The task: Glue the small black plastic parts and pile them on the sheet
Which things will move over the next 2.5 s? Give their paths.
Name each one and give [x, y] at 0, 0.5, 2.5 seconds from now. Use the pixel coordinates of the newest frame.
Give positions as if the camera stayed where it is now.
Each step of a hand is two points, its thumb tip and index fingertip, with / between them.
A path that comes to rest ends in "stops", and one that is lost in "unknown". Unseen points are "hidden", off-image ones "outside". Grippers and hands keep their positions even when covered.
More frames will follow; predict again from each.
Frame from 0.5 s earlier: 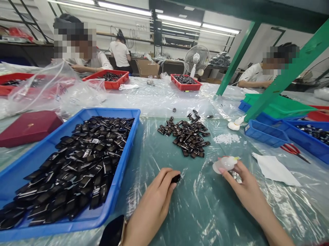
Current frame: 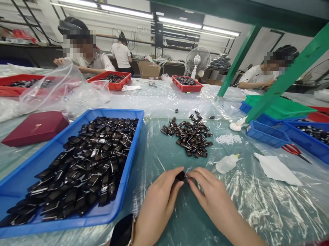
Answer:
left hand: [180, 181]/[185, 169] [182, 185]/[191, 176] [166, 169]/[169, 162]
right hand: [192, 178]/[187, 181] [197, 178]/[196, 185] [226, 171]/[222, 165]

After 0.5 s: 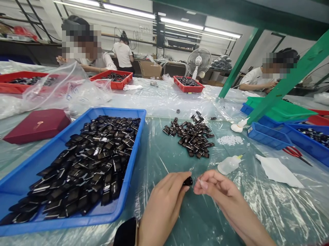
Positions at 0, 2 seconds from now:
left hand: [185, 185]/[194, 176] [168, 169]/[171, 162]
right hand: [200, 177]/[199, 185] [228, 171]/[223, 166]

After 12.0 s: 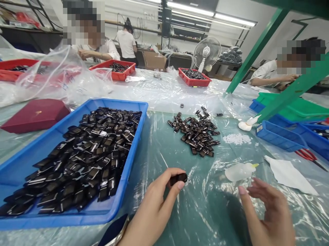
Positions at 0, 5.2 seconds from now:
clear glue squeeze bottle: [240, 172] [226, 182]
left hand: [181, 182]/[184, 176] [184, 196]/[195, 196]
right hand: [233, 190]/[235, 182] [219, 188]/[210, 172]

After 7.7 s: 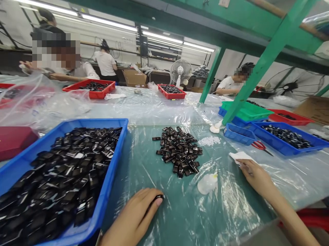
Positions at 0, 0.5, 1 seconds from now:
small black plastic part: [158, 197] [147, 210] hidden
left hand: [159, 200]/[166, 199] [159, 201]/[149, 217] [156, 193]/[162, 204]

